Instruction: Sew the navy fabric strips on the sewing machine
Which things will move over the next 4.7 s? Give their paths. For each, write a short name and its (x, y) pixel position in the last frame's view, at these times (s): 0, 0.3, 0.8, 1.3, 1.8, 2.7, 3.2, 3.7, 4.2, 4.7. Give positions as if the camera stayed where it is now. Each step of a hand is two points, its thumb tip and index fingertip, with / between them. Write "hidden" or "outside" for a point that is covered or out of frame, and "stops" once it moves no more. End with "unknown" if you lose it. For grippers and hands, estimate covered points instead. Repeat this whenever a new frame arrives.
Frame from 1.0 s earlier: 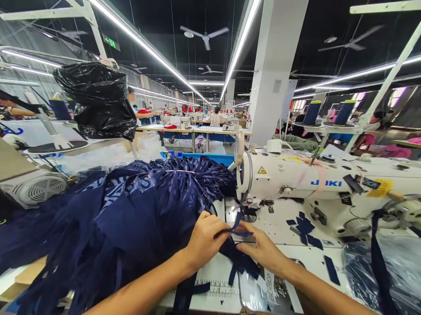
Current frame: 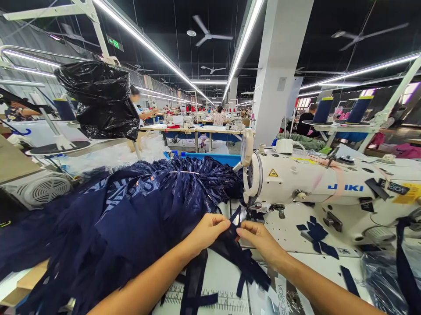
navy fabric strap: (234, 227) (233, 227) (235, 233) (229, 242) (231, 245) (261, 230) (254, 226) (254, 227) (253, 226) (252, 223)
small navy fabric tab: hidden hidden hidden hidden hidden (282, 224) (271, 228) (261, 224) (255, 223) (254, 223)
left hand: (234, 222)/(223, 234) (233, 221)/(224, 234) (231, 224)/(231, 232) (215, 256)/(223, 257) (224, 254)/(227, 256) (257, 232)/(259, 238) (248, 243)/(258, 239) (249, 243)/(255, 242) (250, 244)/(254, 244) (246, 242)/(254, 241)
right hand: (236, 228)/(240, 240) (236, 228)/(241, 239) (238, 229)/(241, 239) (240, 230)/(242, 241) (241, 228)/(244, 239) (286, 227)/(282, 229) (274, 231)/(271, 233) (265, 224)/(264, 227) (260, 222)/(258, 228) (257, 224)/(258, 228)

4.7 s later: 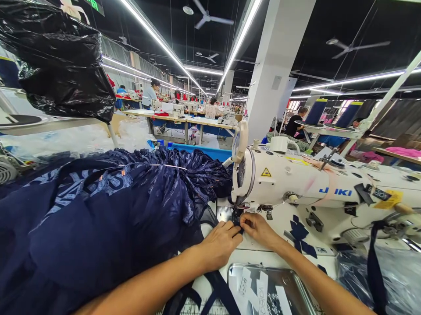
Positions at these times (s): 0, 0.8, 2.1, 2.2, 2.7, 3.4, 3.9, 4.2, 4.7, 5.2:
navy fabric strap: (237, 223) (238, 221) (236, 216) (236, 216) (237, 217) (237, 216) (233, 214) (229, 213) (233, 214) (234, 214)
left hand: (230, 244)/(238, 243) (235, 235)/(239, 235) (224, 225)/(234, 225) (225, 226)/(236, 226) (224, 234)/(237, 228) (225, 232)/(236, 226) (221, 222)/(236, 218) (225, 220)/(225, 217) (222, 221)/(231, 211) (224, 216)/(232, 210)
right hand: (242, 224)/(243, 229) (250, 223)/(238, 221) (243, 226)/(235, 224) (244, 226)/(235, 224) (244, 228)/(236, 227) (243, 228)/(237, 225) (244, 213)/(238, 213) (240, 212)/(238, 216) (244, 216)/(242, 220) (244, 216)/(242, 219)

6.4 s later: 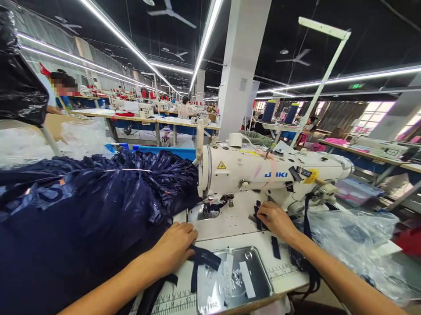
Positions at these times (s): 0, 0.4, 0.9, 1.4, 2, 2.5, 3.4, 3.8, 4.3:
navy fabric strap: (201, 256) (209, 254) (217, 257) (210, 263) (215, 221) (203, 224) (199, 218) stops
small navy fabric tab: (257, 213) (253, 218) (228, 222) (229, 224) (225, 218) (225, 220) (209, 218) stops
left hand: (190, 250)/(192, 248) (192, 253)/(195, 247) (193, 254)/(197, 250) (189, 268)/(190, 266) (212, 229)/(214, 232) (204, 246)/(212, 241) (199, 246)/(207, 242) (197, 246)/(206, 243) (199, 243)/(208, 239)
right hand: (259, 214)/(258, 220) (260, 213)/(257, 219) (231, 218)/(226, 224) (231, 225)/(230, 229) (231, 221)/(226, 227) (226, 218)/(227, 224) (211, 219)/(212, 223) (212, 218)/(212, 223) (214, 224)/(207, 223)

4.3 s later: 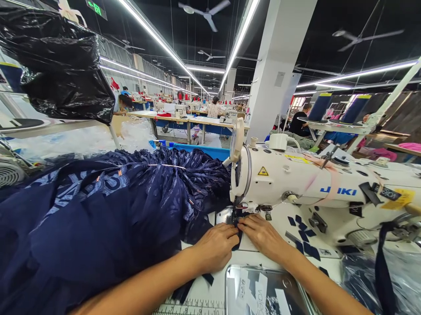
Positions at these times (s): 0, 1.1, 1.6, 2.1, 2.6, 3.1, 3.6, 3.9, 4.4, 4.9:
navy fabric strap: (236, 224) (236, 215) (235, 217) stops
left hand: (228, 248)/(238, 246) (234, 235)/(239, 232) (223, 234)/(235, 233) (223, 227)/(235, 227) (222, 239)/(235, 228) (222, 231)/(235, 227) (218, 222)/(234, 222) (225, 219)/(230, 220) (221, 217)/(227, 212) (223, 216)/(231, 209)
right hand: (244, 231)/(237, 228) (250, 224)/(238, 217) (245, 223)/(238, 220) (244, 226)/(234, 224) (243, 229)/(236, 227) (243, 230)/(236, 227) (243, 225)/(236, 220) (237, 212)/(238, 207) (245, 216)/(242, 218) (242, 217)/(240, 220)

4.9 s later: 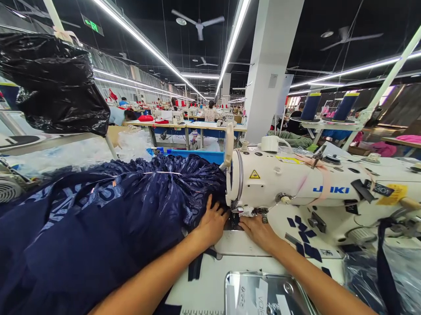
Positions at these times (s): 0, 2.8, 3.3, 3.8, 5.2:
tied bundle of navy fabric pieces: (113, 224) (113, 224) (113, 224) (127, 215) (112, 227)
navy fabric strap: hidden hidden (216, 284) (240, 297) (230, 250)
left hand: (222, 221)/(229, 213) (217, 250)/(220, 243) (197, 270)/(193, 284) (236, 299)/(218, 312) (236, 253)/(217, 267)
right hand: (241, 221)/(239, 225) (250, 221)/(237, 217) (230, 247)/(221, 251) (196, 192)/(198, 190) (322, 244)/(318, 247)

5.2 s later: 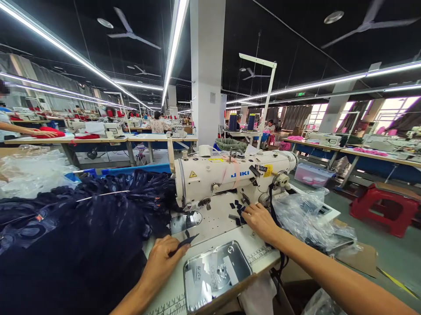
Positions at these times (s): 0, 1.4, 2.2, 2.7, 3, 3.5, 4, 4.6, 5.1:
navy fabric strap: (184, 243) (193, 235) (194, 235) (193, 232) (193, 234) (194, 231) (194, 227) (192, 223) (191, 223)
small navy fabric tab: (242, 214) (198, 229) (193, 230) (194, 230) (192, 232) (193, 227) (193, 224) stops
left hand: (189, 243)/(175, 263) (188, 254)/(195, 249) (190, 253)/(193, 250) (189, 252)/(193, 250) (189, 252)/(194, 249) (188, 247)/(197, 240) (190, 241)/(197, 234) (188, 239)/(196, 233) (185, 239)/(196, 236)
right hand: (248, 214)/(246, 217) (200, 228)/(199, 231) (192, 228)/(198, 232) (195, 227)/(197, 232) (199, 231)/(192, 235) (200, 229)/(192, 231) (203, 226)/(192, 226) (204, 223)/(192, 223) (200, 222)/(193, 222)

